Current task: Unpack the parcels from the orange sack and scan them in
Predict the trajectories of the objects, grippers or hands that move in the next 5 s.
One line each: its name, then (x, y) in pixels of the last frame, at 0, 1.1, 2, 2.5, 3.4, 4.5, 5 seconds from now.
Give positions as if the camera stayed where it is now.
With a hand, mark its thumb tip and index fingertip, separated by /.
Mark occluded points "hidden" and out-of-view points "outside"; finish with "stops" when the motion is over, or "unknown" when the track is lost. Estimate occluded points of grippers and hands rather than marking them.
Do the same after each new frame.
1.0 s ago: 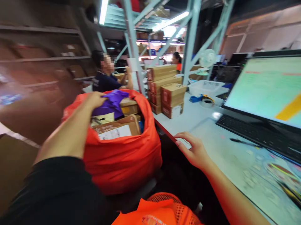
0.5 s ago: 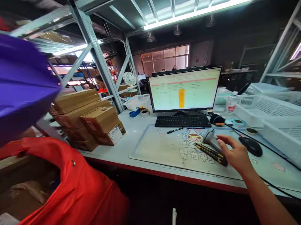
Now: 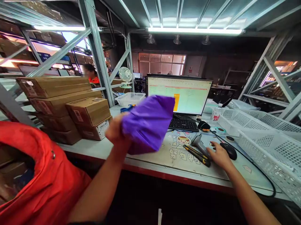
purple plastic mailer parcel: (148, 124) (154, 147) (157, 148) (152, 149) (122, 134) stops
gray barcode scanner: (200, 145) (184, 117) (203, 146) (203, 149) stops
black computer mouse: (229, 150) (229, 150) (229, 150) (223, 147) (226, 149) stops
left hand: (140, 131)/(138, 123) (163, 172)/(169, 158) (154, 157)/(153, 137) (145, 165)/(147, 139) (119, 136)/(113, 128) stops
right hand: (205, 145)/(208, 143) (183, 123)/(189, 124) (195, 139)/(200, 139) (218, 148)/(221, 143) (224, 151)/(227, 147) stops

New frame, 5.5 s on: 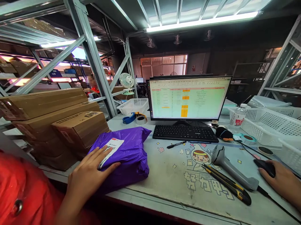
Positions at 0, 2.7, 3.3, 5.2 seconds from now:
black computer mouse: (265, 167) (272, 170) (273, 172) hidden
right hand: (260, 167)/(264, 164) (265, 167)/(265, 161) (268, 169)/(269, 165) unknown

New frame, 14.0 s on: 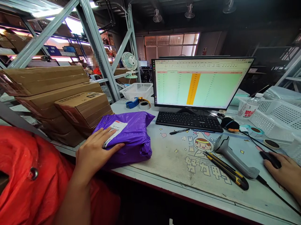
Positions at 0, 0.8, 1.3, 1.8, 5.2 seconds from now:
purple plastic mailer parcel: (125, 137) (125, 138) (126, 137) (125, 138) (141, 149)
black computer mouse: (271, 159) (271, 159) (272, 159) (271, 160) (284, 171)
left hand: (121, 141)/(116, 130) (121, 141)/(116, 130) (121, 141)/(116, 130) (121, 141)/(115, 130) (138, 156)/(133, 140)

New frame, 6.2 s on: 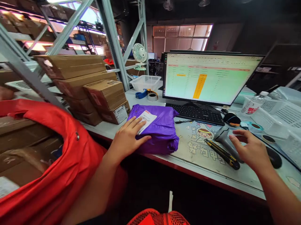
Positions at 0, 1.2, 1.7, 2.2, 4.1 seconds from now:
purple plastic mailer parcel: (154, 128) hidden hidden hidden (150, 178)
yellow and black utility knife: (223, 154) (218, 147) (161, 105) (204, 135) (204, 155)
right hand: (232, 138)/(233, 135) (216, 149)/(218, 144) (163, 111)/(159, 106) (210, 142)/(206, 132) (157, 223)/(158, 210)

